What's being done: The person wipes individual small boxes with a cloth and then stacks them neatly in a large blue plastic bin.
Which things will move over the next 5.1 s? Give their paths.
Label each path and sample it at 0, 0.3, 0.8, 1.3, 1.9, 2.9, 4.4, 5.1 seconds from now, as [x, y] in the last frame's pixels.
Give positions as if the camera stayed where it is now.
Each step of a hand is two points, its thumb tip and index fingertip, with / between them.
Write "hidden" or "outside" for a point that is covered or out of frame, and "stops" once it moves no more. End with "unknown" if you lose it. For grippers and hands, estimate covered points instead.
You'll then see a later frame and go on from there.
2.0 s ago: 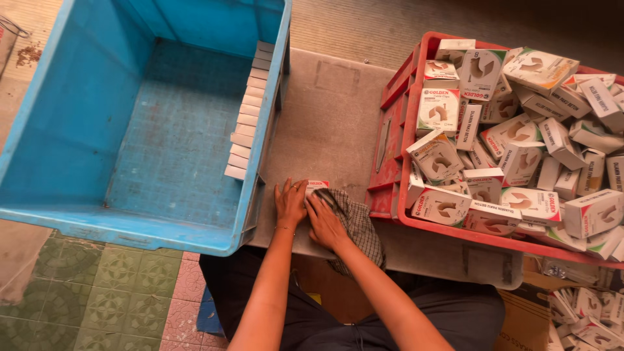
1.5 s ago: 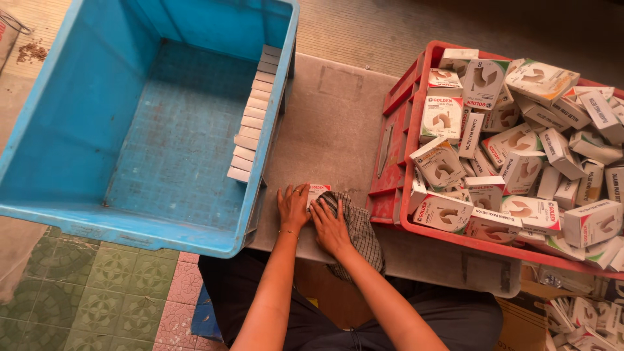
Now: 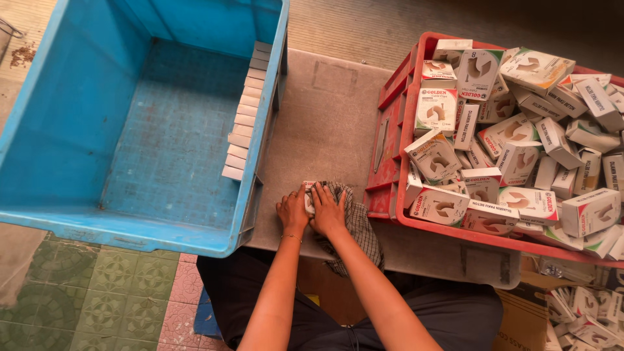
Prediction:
left hand: [309, 216]/[303, 185] [311, 218]/[305, 187] [310, 219]/[305, 188] [304, 211]/[305, 190] [308, 217]/[305, 190] [311, 222]/[303, 190] [313, 214]/[315, 181] [312, 212]/[316, 181]
right hand: [314, 222]/[313, 190] [321, 229]/[316, 196] [318, 226]/[321, 191] [307, 228]/[310, 193] [328, 242]/[313, 213] [324, 229]/[322, 194] [317, 234]/[314, 202] [322, 221]/[315, 197]

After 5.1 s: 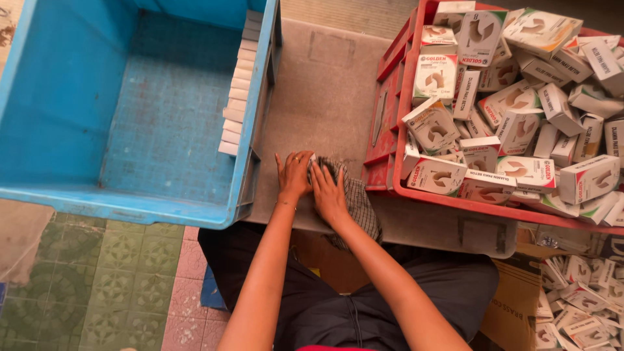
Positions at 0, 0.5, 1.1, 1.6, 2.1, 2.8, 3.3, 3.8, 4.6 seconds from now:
checkered cloth: [355, 201] [356, 203] [352, 200] [350, 203] [350, 198] [350, 201] [336, 212] [338, 208] [345, 204]
left hand: [309, 183]/[312, 152] [317, 186]/[317, 151] [305, 193]/[300, 153] [301, 186]/[300, 156] [305, 189]/[299, 155] [301, 175]/[300, 154] [304, 189]/[296, 153] [306, 192]/[300, 154] [306, 190]/[303, 154]
right hand: [319, 192]/[311, 168] [315, 208]/[317, 178] [312, 212]/[310, 180] [318, 211]/[304, 175] [307, 202]/[309, 165] [299, 213]/[300, 173] [298, 181]/[305, 153] [316, 183]/[314, 153] [318, 203]/[309, 178]

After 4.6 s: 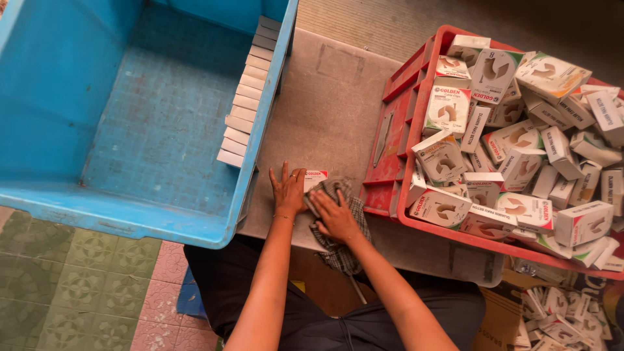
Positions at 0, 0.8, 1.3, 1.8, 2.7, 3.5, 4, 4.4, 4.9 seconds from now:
checkered cloth: [343, 226] [351, 221] [356, 235] [358, 242] [354, 242] [359, 234] [353, 237] [351, 228] [348, 224]
small white Golden box: [314, 182] [319, 189] [329, 188] [326, 197] [331, 193] [328, 194] [316, 193] [309, 192] [304, 197]
left hand: [304, 207]/[304, 170] [313, 201]/[316, 173] [325, 205]/[333, 178] [324, 215]/[324, 179] [331, 213]/[323, 175] [321, 216]/[327, 181] [304, 211]/[305, 183] [306, 221]/[297, 186] [311, 221]/[296, 186]
right hand: [315, 222]/[309, 196] [320, 209]/[325, 175] [329, 216]/[329, 208] [324, 221]/[328, 207] [344, 219]/[348, 221] [327, 225]/[330, 202] [315, 232]/[315, 204] [304, 226]/[311, 194] [306, 231]/[308, 187]

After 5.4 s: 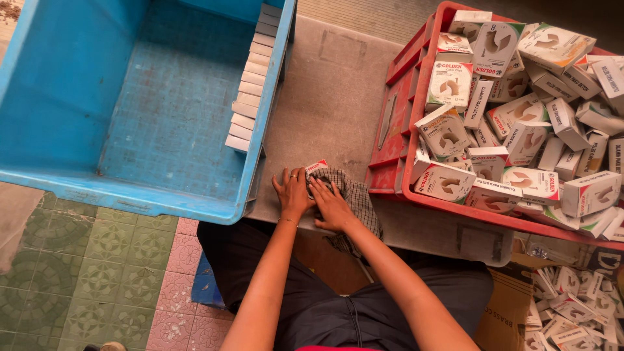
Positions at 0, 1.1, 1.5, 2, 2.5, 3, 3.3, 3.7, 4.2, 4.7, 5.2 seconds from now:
small white Golden box: [316, 174] [318, 179] [311, 178] [244, 145] [189, 136] [220, 159] [211, 164] [237, 158] [224, 157] [234, 159] [234, 159]
left hand: [317, 199]/[303, 169] [315, 182]/[307, 180] [313, 187]/[303, 178] [253, 182]/[227, 138] [204, 120]/[194, 129] [229, 148]/[233, 148] [226, 151]/[232, 150] [221, 130]/[213, 143] [209, 115]/[214, 148] [236, 102]/[200, 93] [275, 95]/[250, 79]
right hand: [315, 224]/[309, 185] [328, 172]/[326, 170] [323, 174]/[326, 169] [296, 153]/[294, 124] [202, 122]/[224, 125] [188, 133]/[220, 149] [176, 132]/[210, 140] [227, 105]/[240, 95] [227, 102]/[240, 101] [247, 107]/[253, 89] [420, 197]/[434, 174]

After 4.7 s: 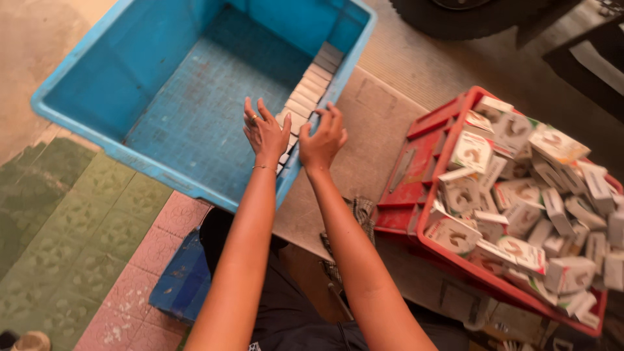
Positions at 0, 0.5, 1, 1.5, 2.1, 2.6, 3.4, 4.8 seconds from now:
checkered cloth: [353, 234] [353, 234] [353, 234] [353, 234] [353, 234] [353, 234] [343, 247] [355, 236]
small white Golden box: [525, 220] [525, 220] [525, 220] [539, 226] [565, 205] [406, 174] [318, 196] [324, 205]
left hand: [289, 118]/[260, 101] [344, 123]/[330, 104] [532, 190]/[496, 201] [593, 205]/[537, 197] [567, 179]/[529, 190] [380, 168]/[383, 179] [317, 214]/[300, 210] [322, 223]/[323, 192]
right hand: [306, 125]/[317, 112] [441, 245]/[455, 227] [531, 230]/[532, 227] [541, 231]/[540, 227] [567, 224]/[597, 205] [426, 190]/[435, 165] [346, 198]/[344, 189] [326, 227]/[332, 198]

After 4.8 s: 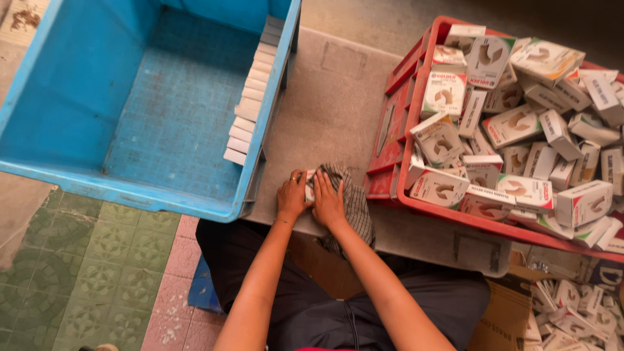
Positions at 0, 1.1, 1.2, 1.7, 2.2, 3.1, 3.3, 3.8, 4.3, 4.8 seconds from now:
right hand: [316, 207]/[315, 176] [318, 225]/[306, 186] [327, 215]/[319, 179] [314, 221]/[313, 185] [314, 219]/[317, 182] [318, 232]/[308, 188] [320, 229]/[314, 182] [311, 209]/[316, 172] [318, 215]/[320, 179] [322, 230]/[314, 193]

